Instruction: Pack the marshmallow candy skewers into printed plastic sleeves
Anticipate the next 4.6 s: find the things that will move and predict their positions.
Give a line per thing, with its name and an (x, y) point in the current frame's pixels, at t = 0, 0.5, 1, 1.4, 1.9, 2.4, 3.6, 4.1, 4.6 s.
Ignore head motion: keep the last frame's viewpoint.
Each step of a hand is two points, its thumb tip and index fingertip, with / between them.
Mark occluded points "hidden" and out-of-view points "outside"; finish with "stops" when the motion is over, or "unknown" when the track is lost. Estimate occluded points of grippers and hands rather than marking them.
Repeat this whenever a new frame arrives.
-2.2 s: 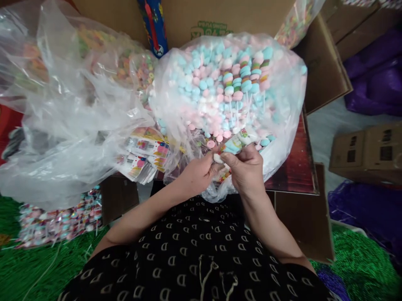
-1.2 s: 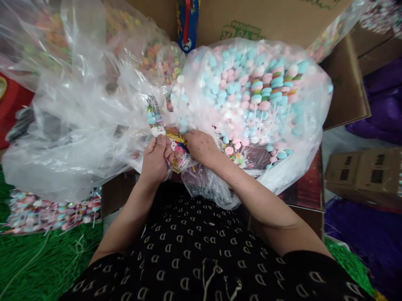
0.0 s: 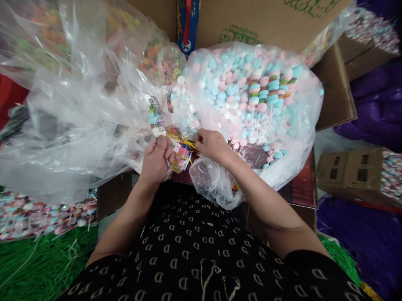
marshmallow skewer in printed sleeve: (155, 116) (179, 117) (204, 125) (227, 131) (227, 128) (224, 120) (232, 123) (229, 145) (220, 176)
gold twist tie: (188, 143) (193, 146) (204, 146) (216, 157) (221, 153) (216, 144) (229, 152) (255, 126) (242, 148)
left hand: (165, 130)/(169, 144) (190, 140)/(185, 151) unknown
right hand: (198, 141)/(196, 142) (204, 148)/(202, 148) (211, 149)/(205, 150) (216, 156)/(217, 155) (221, 149)/(220, 155) (220, 145)/(217, 149) (226, 149)/(233, 156) (261, 130)/(257, 137) (249, 150)/(245, 158)

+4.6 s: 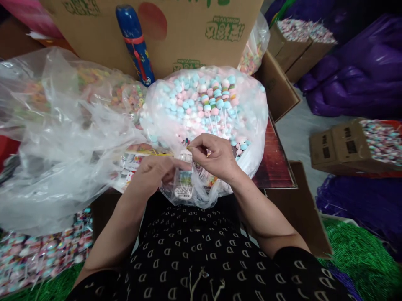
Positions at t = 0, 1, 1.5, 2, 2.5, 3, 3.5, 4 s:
marshmallow skewer in printed sleeve: (185, 176) (309, 199) (271, 199) hidden hidden hidden hidden hidden
printed plastic sleeve: hidden (143, 164) (143, 164) (143, 164) (155, 162) (192, 162) (200, 160) (200, 157)
gold twist tie: (187, 148) (299, 210) hidden hidden hidden hidden hidden hidden
left hand: (173, 149)/(180, 171) (155, 158)/(159, 154) (148, 157)/(148, 160) (147, 160)/(146, 159) (157, 157)/(157, 160) (194, 168)/(190, 168) (192, 158)/(184, 167) (193, 158)/(188, 165)
right hand: (193, 148)/(192, 155) (298, 210)/(299, 210) (293, 208)/(297, 211) (280, 182)/(280, 182) (203, 168)/(199, 161) (201, 157)/(205, 161) (207, 154)/(208, 160) (206, 154)/(207, 156)

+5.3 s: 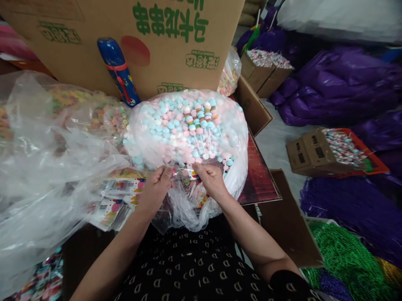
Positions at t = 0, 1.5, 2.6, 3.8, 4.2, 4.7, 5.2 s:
pastel marshmallow skewer: (200, 115) (204, 170) (213, 178) (214, 184) (211, 187) (205, 187) (200, 185)
printed plastic sleeve: (182, 173) (171, 173) (176, 178) (184, 182) (186, 185) (189, 185) (191, 183)
left hand: (172, 166)/(169, 178) (161, 168)/(159, 176) (168, 173)/(166, 180) (174, 178)/(170, 187) (180, 183)/(179, 184) (184, 180)/(182, 182) (179, 169)/(185, 169)
right hand: (195, 162)/(197, 179) (223, 175)/(220, 177) (230, 183)/(228, 183) (232, 186)/(229, 186) (227, 188)/(226, 187) (225, 190)/(222, 192) (217, 190)/(215, 191)

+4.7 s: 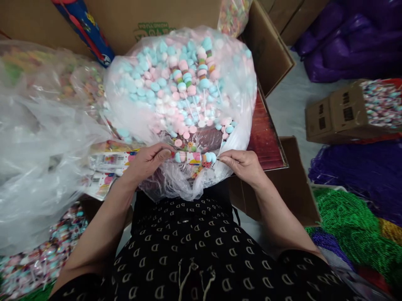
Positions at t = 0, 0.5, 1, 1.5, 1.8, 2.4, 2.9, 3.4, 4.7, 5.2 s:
pastel marshmallow skewer: (195, 157) (187, 155) (177, 148) (171, 147) (161, 130) (158, 123) (156, 124) (153, 126) (156, 137) (104, 136)
printed plastic sleeve: (180, 156) (176, 153) (161, 142) (165, 143) (159, 129) (158, 123) (156, 124) (153, 126) (157, 135) (103, 134)
left hand: (171, 151)/(173, 154) (158, 136)/(171, 138) (159, 129)/(169, 132) (169, 131)/(173, 139) (182, 143)/(184, 140) (180, 147)/(177, 160) (187, 153)/(182, 162) (179, 141)/(177, 135) (154, 156)/(149, 162) (113, 149)/(122, 161)
right hand: (219, 159)/(216, 162) (210, 159)/(209, 162) (200, 159)/(198, 160) (195, 160)/(192, 161) (190, 157)/(189, 141) (191, 158)/(183, 152) (190, 158)/(179, 146) (186, 162)/(178, 154) (145, 142)/(150, 134) (150, 151)/(153, 151)

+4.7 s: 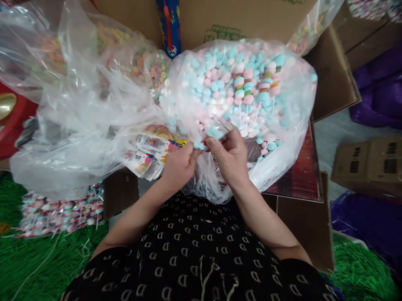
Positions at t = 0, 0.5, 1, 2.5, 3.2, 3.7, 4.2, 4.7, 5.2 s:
pastel marshmallow skewer: (214, 134) (161, 119) (162, 120) (171, 115) (177, 117) (188, 120) (188, 119) (204, 131) (205, 130)
printed plastic sleeve: (215, 132) (161, 116) (162, 117) (170, 113) (177, 115) (188, 118) (188, 116) (206, 129) (206, 129)
gold twist tie: hidden (180, 142) (181, 142) (186, 136) (185, 144) (184, 141) (188, 140) (193, 152) (193, 153)
left hand: (201, 151)/(196, 154) (165, 133)/(167, 146) (166, 134)/(168, 146) (178, 130)/(180, 141) (183, 133)/(181, 142) (189, 139)/(181, 150) (184, 133)/(186, 147) (194, 145)/(185, 163) (198, 147)/(185, 165)
right hand: (207, 136)/(208, 129) (188, 144)/(188, 145) (188, 143)/(189, 143) (181, 134)/(188, 137) (186, 144)/(183, 143) (192, 142)/(190, 146) (193, 142)/(189, 144) (191, 148)/(190, 145) (193, 153)/(185, 151)

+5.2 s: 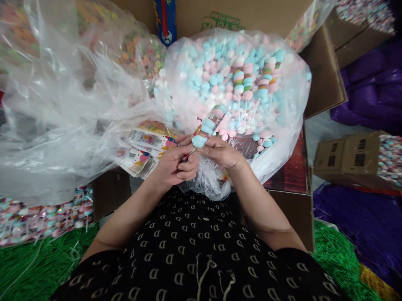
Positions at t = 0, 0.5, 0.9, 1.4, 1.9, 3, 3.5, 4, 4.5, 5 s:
pastel marshmallow skewer: (207, 127) (209, 128) (207, 120) (194, 113) (197, 111) (196, 173) (193, 147) (302, 189) (276, 207) hidden
printed plastic sleeve: (209, 125) (210, 126) (208, 118) (195, 111) (198, 110) (196, 175) (193, 147) (302, 188) (276, 206) hidden
gold twist tie: (194, 150) (200, 152) (198, 144) (187, 138) (196, 139) (203, 141) hidden hidden hidden hidden
left hand: (200, 144)/(186, 163) (202, 147)/(189, 164) (198, 138)/(193, 158) (185, 127)/(185, 145) (192, 136)/(190, 148) (182, 119)/(192, 153) (210, 164)/(210, 161) (181, 146)/(185, 143) (162, 138)/(155, 141) (155, 132)/(154, 135)
right hand: (195, 151)/(185, 149) (199, 152)/(190, 152) (194, 143)/(195, 142) (191, 137)/(191, 141) (196, 138)/(195, 142) (206, 142)/(206, 146) (209, 156)/(209, 160) (305, 195)/(303, 201) (301, 217)/(302, 219) (260, 165)/(255, 160)

